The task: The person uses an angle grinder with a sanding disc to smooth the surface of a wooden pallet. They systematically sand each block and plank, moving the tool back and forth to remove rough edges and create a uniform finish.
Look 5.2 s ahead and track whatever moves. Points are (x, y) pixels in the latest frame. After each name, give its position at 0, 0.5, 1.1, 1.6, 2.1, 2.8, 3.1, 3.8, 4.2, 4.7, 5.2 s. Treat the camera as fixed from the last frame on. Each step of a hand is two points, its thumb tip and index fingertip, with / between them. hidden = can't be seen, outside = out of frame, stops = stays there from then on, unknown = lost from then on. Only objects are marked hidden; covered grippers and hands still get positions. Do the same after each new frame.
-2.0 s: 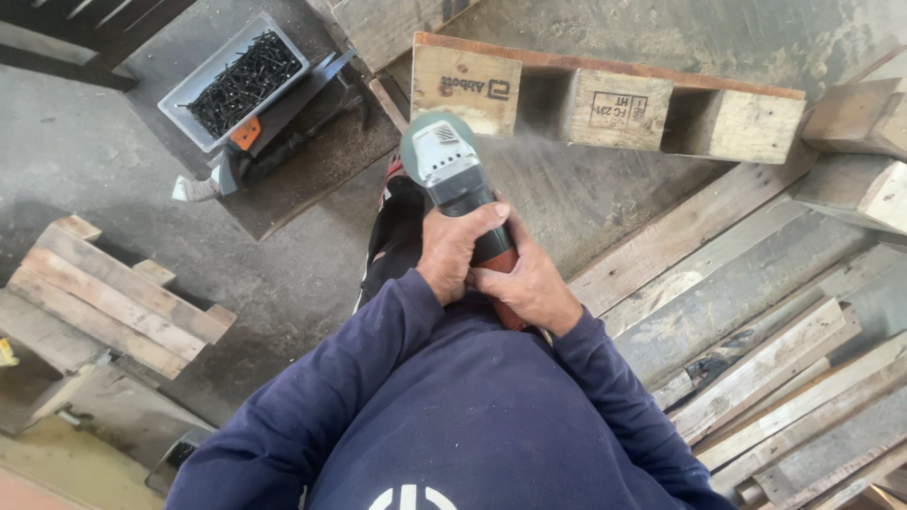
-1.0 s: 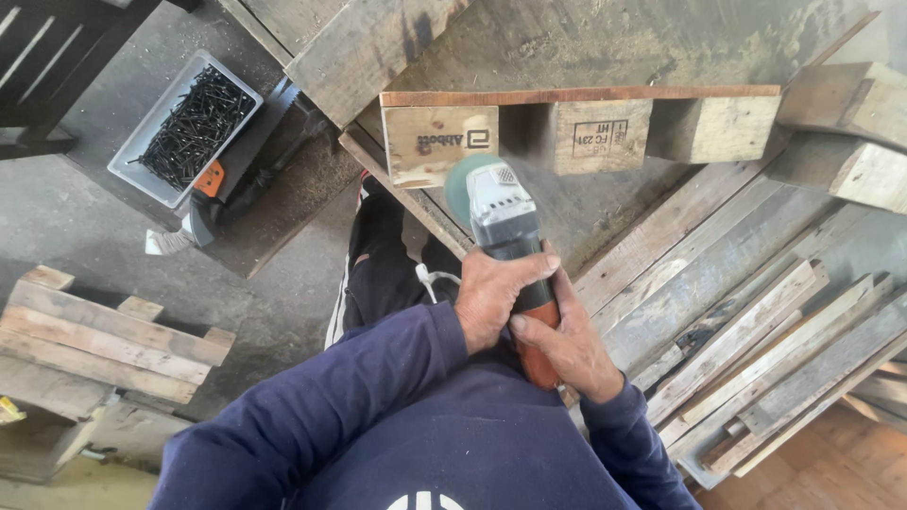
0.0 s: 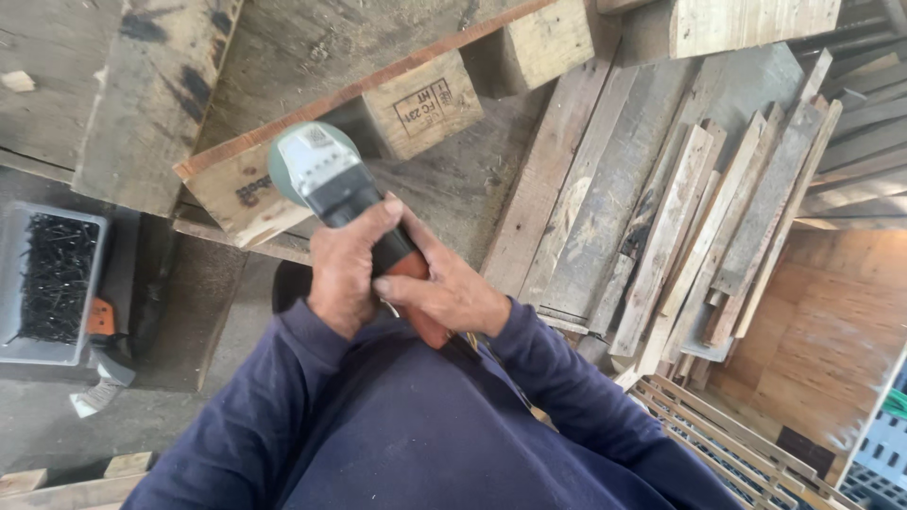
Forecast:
orange and black angle grinder: (360, 218) (373, 240) (372, 213) (363, 214) (365, 225) (351, 204) (316, 246) (384, 217) (403, 223) (370, 250) (360, 229)
left hand: (391, 214)/(395, 212) (403, 216)/(401, 210) (403, 213)/(402, 207) (385, 201)/(387, 195) (388, 203)/(388, 193) (368, 190)/(372, 182) (338, 233)/(338, 222) (407, 209)/(406, 195) (428, 211)/(426, 202) (396, 235)/(396, 223) (384, 214)/(386, 208)
right hand: (395, 293)/(402, 209) (395, 296)/(402, 214) (401, 279)/(407, 207) (392, 273)/(395, 193) (390, 277)/(389, 195) (377, 264)/(380, 179) (359, 307)/(342, 217) (409, 280)/(413, 189) (420, 286)/(432, 200) (397, 306)/(395, 214) (389, 289)/(382, 201)

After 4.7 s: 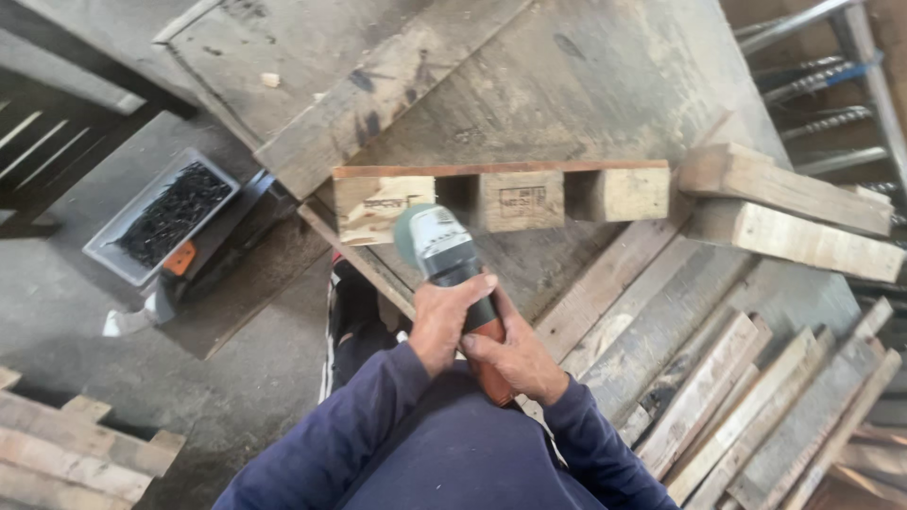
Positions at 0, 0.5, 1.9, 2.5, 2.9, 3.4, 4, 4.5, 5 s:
orange and black angle grinder: (458, 283) (454, 267) (443, 257) (398, 250) (405, 268) (405, 287) (404, 262) (470, 256) (428, 253)
left hand: (486, 277)/(484, 272) (480, 261)/(478, 260) (469, 247)/(469, 248) (426, 247)/(425, 243) (432, 266)/(431, 261) (431, 281)/(424, 273) (427, 258)/(428, 250) (493, 258)/(492, 250) (449, 250)/(450, 243)
right hand: (463, 335)/(483, 267) (461, 319)/(476, 254) (450, 303)/(468, 250) (415, 308)/(430, 242) (422, 327)/(439, 259) (423, 344)/(434, 273) (421, 322)/(435, 249) (474, 315)/(494, 251) (440, 310)/(459, 243)

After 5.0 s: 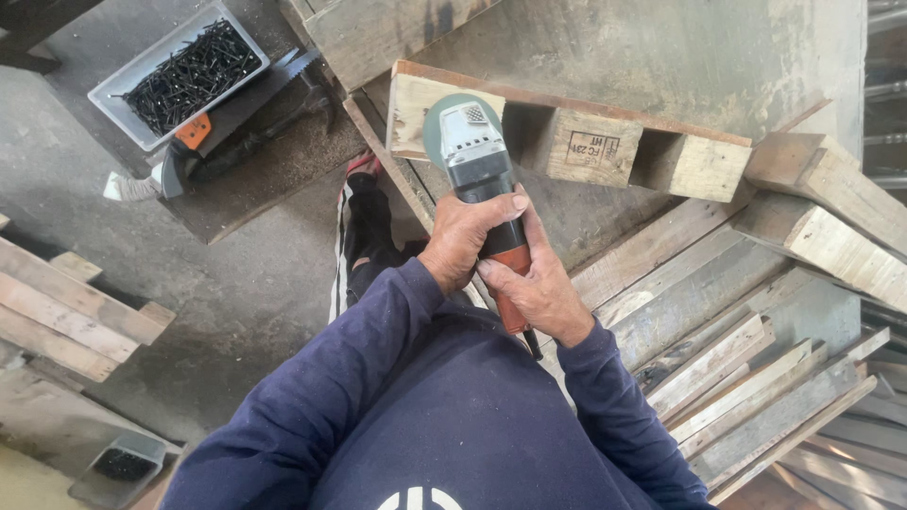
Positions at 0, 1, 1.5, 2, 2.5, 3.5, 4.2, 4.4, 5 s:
orange and black angle grinder: (486, 195) (525, 212) (476, 199) (468, 207) (461, 226) (463, 236) (529, 234) (527, 227) (498, 208)
left hand: (515, 200)/(513, 189) (556, 222)/(552, 213) (507, 201)/(505, 193) (500, 210)/(497, 203) (493, 231)/(493, 223) (494, 243)/(486, 228) (558, 249)/(548, 239) (557, 242)/(550, 233) (523, 217)/(520, 211)
right hand: (485, 264)/(521, 190) (515, 277)/(555, 208) (478, 264)/(506, 193) (471, 273)/(502, 202) (471, 293)/(496, 220) (469, 306)/(497, 228) (515, 301)/(553, 235) (509, 297)/(553, 228) (483, 274)/(526, 202)

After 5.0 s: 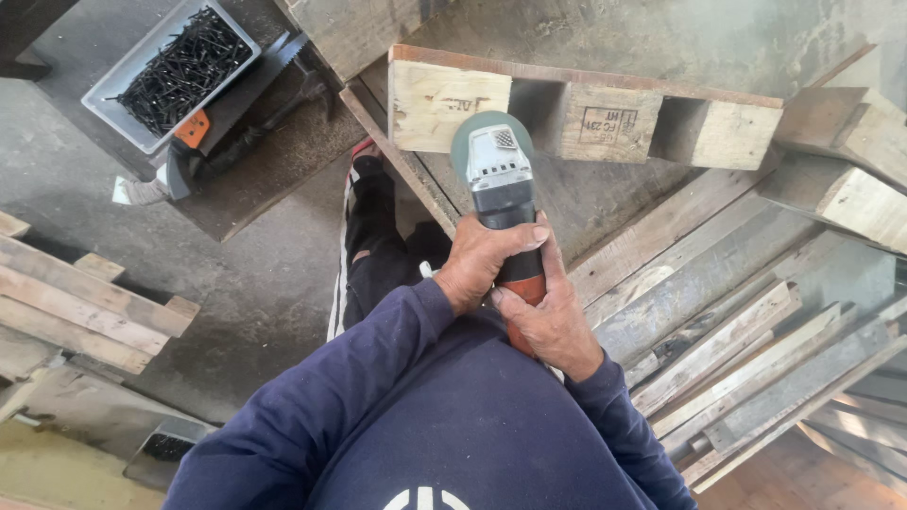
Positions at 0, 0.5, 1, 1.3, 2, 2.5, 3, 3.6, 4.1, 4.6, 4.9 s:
orange and black angle grinder: (509, 220) (504, 215) (503, 227) (483, 228) (482, 227) (476, 204) (496, 228) (506, 233) (520, 229) (522, 212) (511, 220)
left hand: (535, 231)/(533, 220) (534, 228)/(525, 215) (534, 236)/(526, 221) (515, 226)/(502, 212) (510, 225)/(493, 208) (516, 215)/(507, 202) (529, 211)/(522, 202) (539, 221)/(534, 212) (555, 225)/(549, 220) (559, 223)/(554, 216) (549, 224)/(546, 221)
right hand: (494, 292)/(538, 210) (492, 291)/(533, 210) (495, 299)/(533, 216) (481, 295)/(514, 208) (481, 294)/(504, 210) (487, 283)/(510, 198) (496, 280)/(526, 197) (508, 288)/(537, 216) (516, 283)/(545, 215) (521, 283)/(548, 217) (514, 290)/(542, 217)

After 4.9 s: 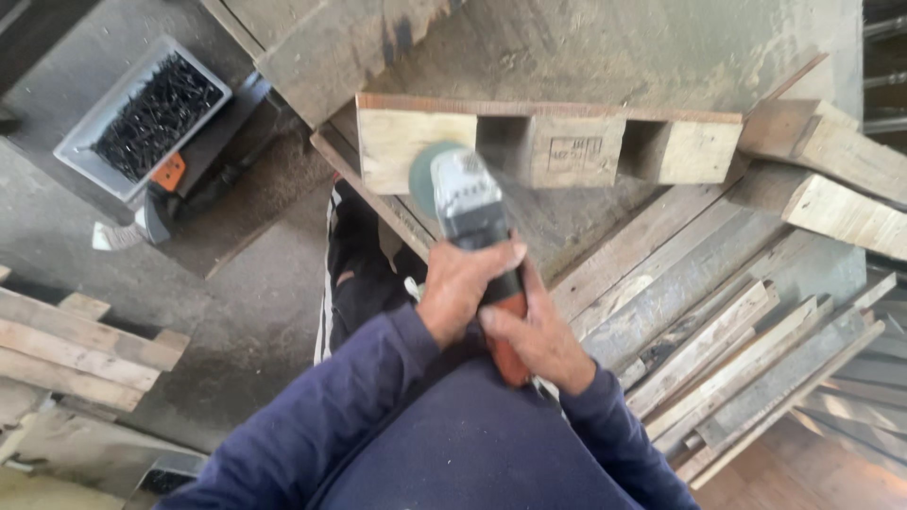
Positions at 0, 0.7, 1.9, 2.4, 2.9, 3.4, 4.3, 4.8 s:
orange and black angle grinder: (480, 244) (488, 253) (504, 246) (513, 284) (481, 258) (522, 269) (493, 262) (522, 287)
left hand: (516, 247)/(515, 242) (517, 248)/(512, 239) (538, 268)/(532, 262) (546, 301)/(538, 285) (513, 269)/(506, 254) (555, 290)/(546, 274) (528, 268)/(522, 254) (554, 297)/(545, 278)
right hand: (489, 313)/(513, 237) (492, 311)/(518, 234) (507, 327)/(530, 251) (506, 353)/(539, 278) (482, 330)/(512, 250) (514, 341)/(548, 268) (492, 329)/(522, 248) (515, 349)/(548, 274)

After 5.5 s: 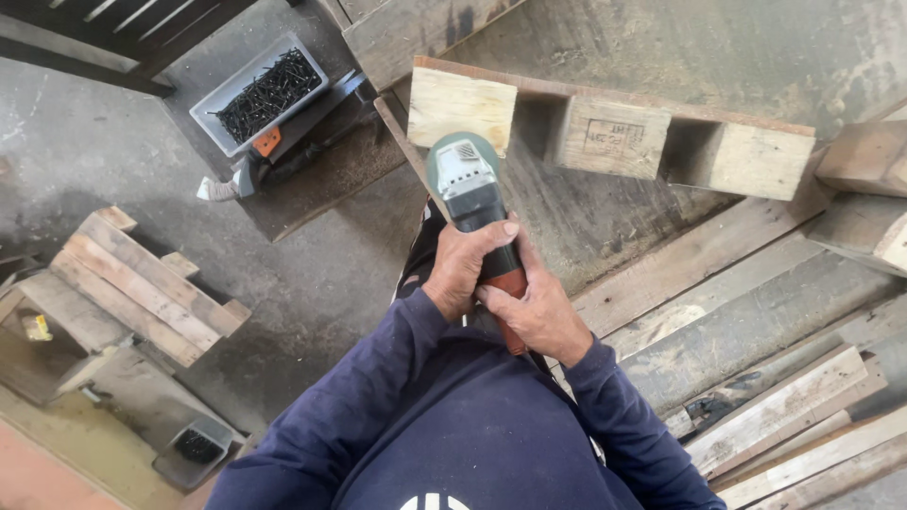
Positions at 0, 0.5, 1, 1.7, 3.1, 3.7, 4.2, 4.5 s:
orange and black angle grinder: (482, 225) (444, 149) (455, 147) (611, 208) (579, 202) (636, 206) (626, 206) (632, 212)
left hand: (505, 227)/(503, 217) (468, 143)/(474, 147) (478, 144)/(482, 147) (643, 215)/(634, 212) (607, 211)/(600, 208) (668, 217)/(658, 210) (654, 217)/(642, 212) (662, 223)/(650, 217)
right hand: (482, 292)/(515, 213) (450, 212)/(476, 134) (464, 215)/(494, 146) (587, 259)/(630, 219) (570, 265)/(611, 203) (611, 262)/(665, 208) (605, 263)/(655, 212) (612, 269)/(662, 219)

